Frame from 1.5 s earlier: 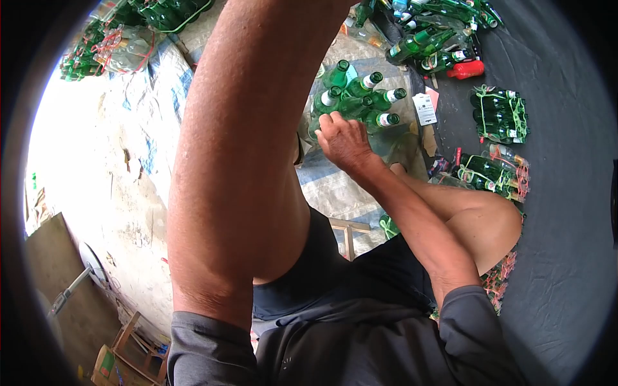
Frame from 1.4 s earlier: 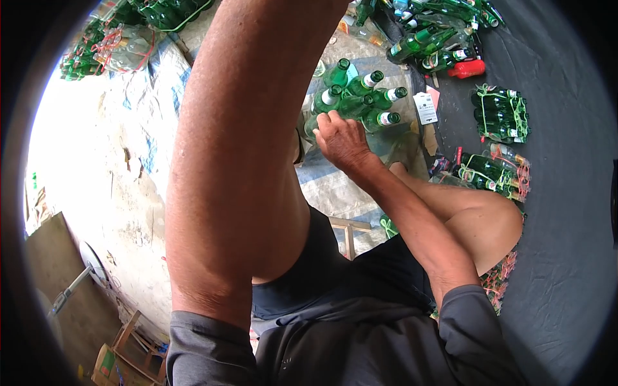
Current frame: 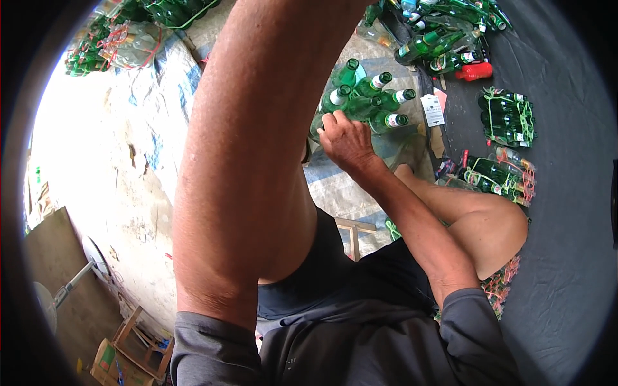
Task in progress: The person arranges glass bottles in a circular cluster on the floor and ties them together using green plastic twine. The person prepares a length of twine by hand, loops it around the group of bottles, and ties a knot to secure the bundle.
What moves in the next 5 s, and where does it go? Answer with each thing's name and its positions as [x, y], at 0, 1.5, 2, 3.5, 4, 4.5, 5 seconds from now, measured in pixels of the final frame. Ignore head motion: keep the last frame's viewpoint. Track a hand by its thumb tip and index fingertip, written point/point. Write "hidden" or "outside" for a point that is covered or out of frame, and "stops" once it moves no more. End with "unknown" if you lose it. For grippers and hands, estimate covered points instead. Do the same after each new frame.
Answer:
green glass bottle with white neck label: [448, 63] [448, 63] [447, 65] [379, 147] [354, 136] [350, 134] [350, 132]
right hand: [322, 132]/[330, 128] [465, 72]/[473, 63] [468, 66]/[474, 54] [398, 154]/[404, 151] [368, 145]/[375, 142] [359, 144]/[366, 140] [358, 141]/[364, 139]

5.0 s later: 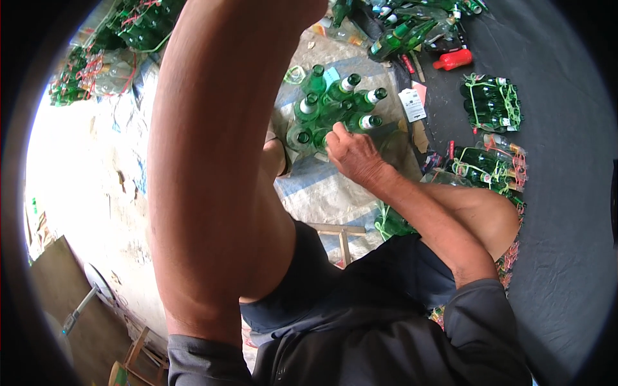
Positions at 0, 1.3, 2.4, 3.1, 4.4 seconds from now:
green glass bottle: [417, 36] [416, 32] [425, 85] [379, 149] [353, 146]
right hand: [332, 148]/[337, 145] [428, 40]/[433, 24] [446, 74]/[453, 73] [399, 145]/[407, 140] [360, 159]/[367, 152]

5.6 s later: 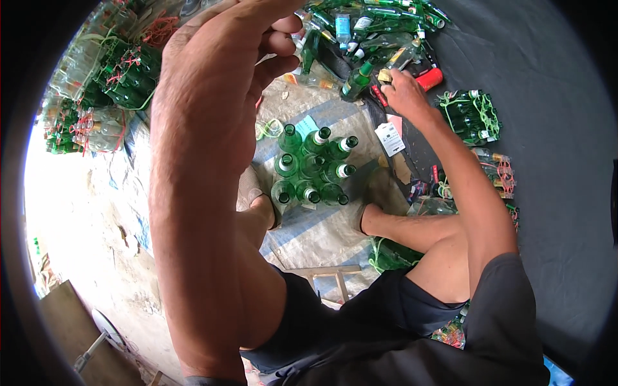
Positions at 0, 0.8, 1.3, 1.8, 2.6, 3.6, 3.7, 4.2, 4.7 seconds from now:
green glass bottle with green label: [356, 83] [354, 90] [390, 135] [398, 170] [400, 175] [412, 193] [416, 197] [415, 202] [432, 195]
left hand: [291, 2]/[295, 15] outside/[282, 7] outside [337, 5]/[344, 12] [319, 16]/[312, 28] [290, 17]/[293, 24] [289, 19]/[294, 20] [270, 21]/[277, 18] [274, 21]/[279, 20]
right hand: [383, 88]/[388, 76] [367, 83]/[374, 77] [406, 120]/[412, 115] [411, 168]/[418, 165] [406, 175]/[414, 171] [415, 195]/[422, 194] [420, 197]/[426, 196] [423, 202]/[427, 202] [441, 192]/[448, 191]

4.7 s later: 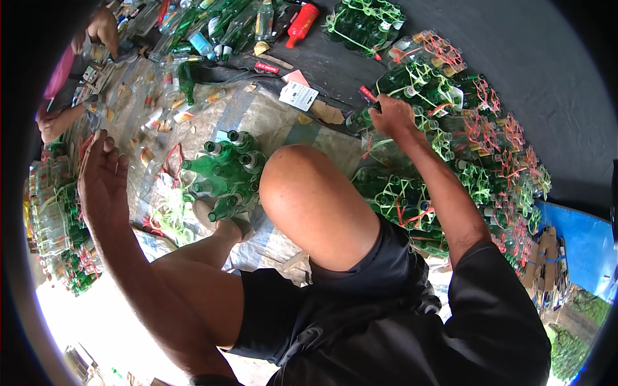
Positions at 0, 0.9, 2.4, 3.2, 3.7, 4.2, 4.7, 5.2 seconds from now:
green glass bottle with green label: [361, 119] [351, 103] hidden [345, 99] [345, 99] [345, 99] [345, 99] hidden
green plastic twine: [174, 214] [174, 214] [174, 214] [174, 214] [174, 214] [168, 217] [148, 236] [149, 292]
left hand: [97, 141]/[101, 134] [104, 133]/[108, 137] [216, 357]/[214, 357] [188, 228]/[183, 223] [193, 203]/[192, 191] [193, 203]/[191, 195] [154, 261]/[151, 256] [138, 329]/[131, 324]
right hand: [371, 109]/[380, 104] [361, 93]/[368, 80] [358, 98]/[356, 82] [319, 113]/[306, 98] [334, 95]/[340, 93] [329, 100]/[331, 94] [323, 107]/[314, 97] [232, 148]/[215, 138]

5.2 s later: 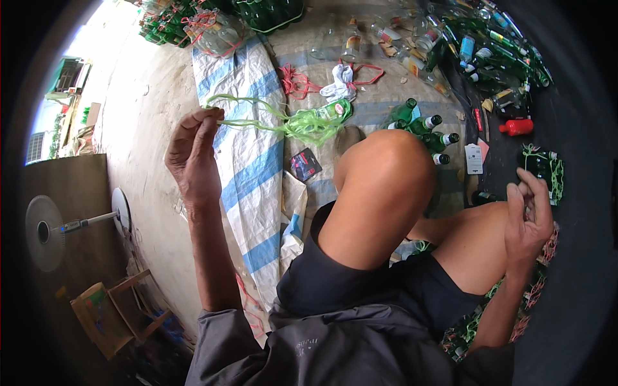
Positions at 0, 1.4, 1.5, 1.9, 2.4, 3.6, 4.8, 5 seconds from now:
green plastic twine: [301, 124] [288, 167] [285, 167] [285, 178] [288, 181] [261, 157] [373, 260] [409, 329]
left hand: [208, 122]/[209, 109] [229, 145]/[232, 139] [222, 147]/[226, 141] [202, 153]/[212, 150] [169, 160]/[180, 156] [169, 147]/[179, 142] [159, 148]/[170, 140] [164, 155]/[169, 168]
right hand: [515, 186]/[519, 172] [460, 78]/[451, 80] [476, 87]/[468, 91] [512, 103]/[512, 113] [535, 132]/[545, 145] [591, 141]/[585, 128] [600, 243]/[594, 243] [586, 262]/[578, 268]

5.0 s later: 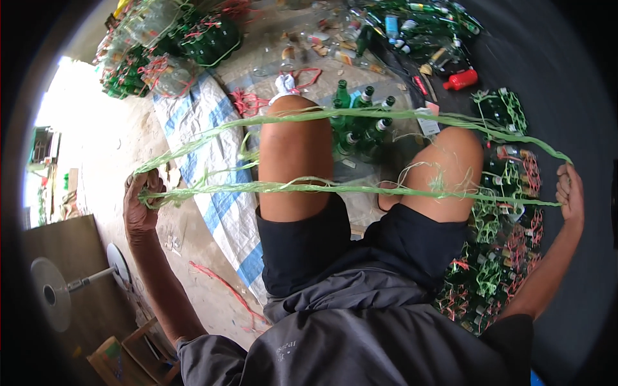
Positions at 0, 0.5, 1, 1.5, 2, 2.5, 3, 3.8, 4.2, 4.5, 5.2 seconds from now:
green plastic twine: [314, 186] [321, 174] [285, 163] [263, 152] [269, 159] [266, 161] [261, 161] [271, 155] [273, 161] [275, 168] [278, 168]
left hand: [144, 171]/[149, 182] [199, 132]/[201, 152] [212, 115]/[236, 128] [244, 113]/[273, 113] [234, 123]/[264, 131] [229, 120]/[258, 128] [228, 125]/[258, 124] [243, 127]/[266, 124] [263, 153]/[263, 130] [263, 161]/[261, 137] [264, 159]/[265, 147]
right hand: [569, 165]/[563, 174] [523, 178]/[524, 188] [513, 166]/[515, 153] [276, 173]/[274, 138] [295, 151]/[289, 160] [297, 170]/[298, 172] [282, 209]/[298, 199] [285, 162]/[280, 142] [285, 176]/[281, 163] [300, 155]/[297, 149] [294, 173]/[293, 165]

